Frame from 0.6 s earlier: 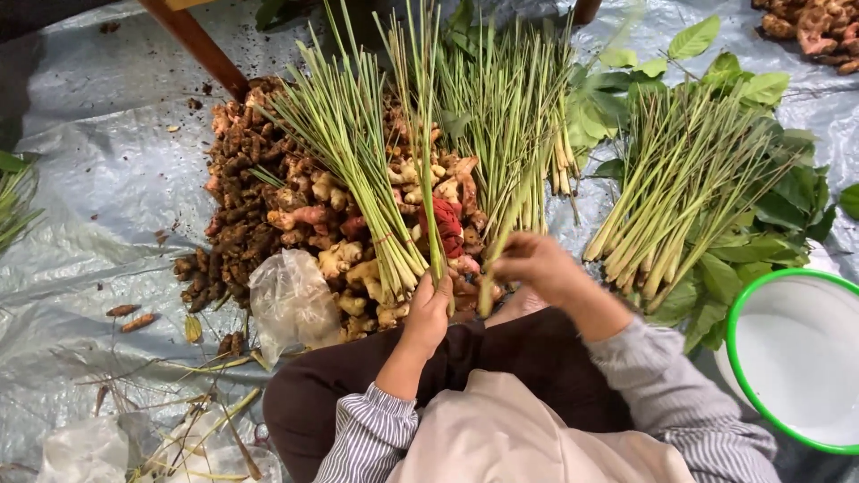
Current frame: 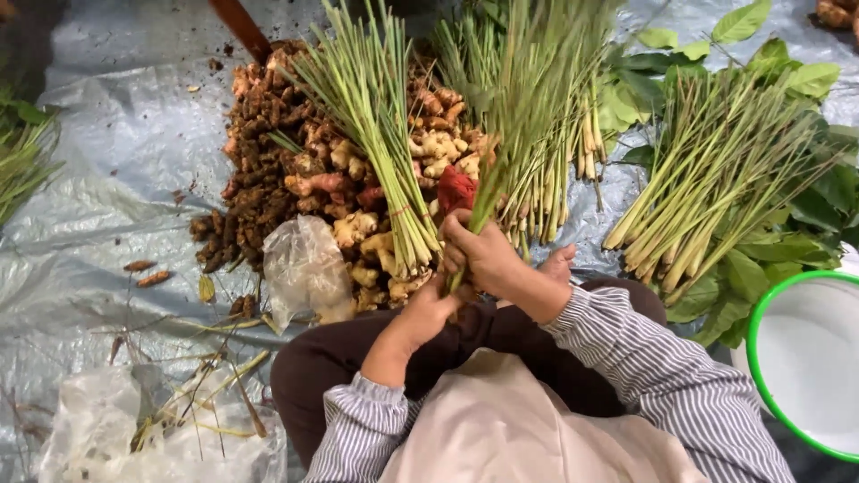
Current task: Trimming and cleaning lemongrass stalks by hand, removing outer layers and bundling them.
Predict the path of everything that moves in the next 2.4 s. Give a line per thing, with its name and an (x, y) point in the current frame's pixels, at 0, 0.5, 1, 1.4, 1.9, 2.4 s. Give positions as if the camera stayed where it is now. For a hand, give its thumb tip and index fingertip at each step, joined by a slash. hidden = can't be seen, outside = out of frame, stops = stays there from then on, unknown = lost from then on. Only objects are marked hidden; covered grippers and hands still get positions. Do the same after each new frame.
small bunch of lemongrass stalks: (491, 185) (376, 211) (306, 217) (301, 208) (320, 206) (330, 212)
left hand: (468, 291)/(473, 286) (385, 265)/(395, 283) (355, 262)/(372, 265) (362, 264)/(370, 265) (354, 261)/(364, 269) (355, 267)/(371, 267)
right hand: (447, 219)/(445, 230) (443, 273)/(449, 275) (466, 306)/(474, 310) (463, 306)/(472, 312) (464, 301)/(469, 307) (479, 292)/(482, 295)

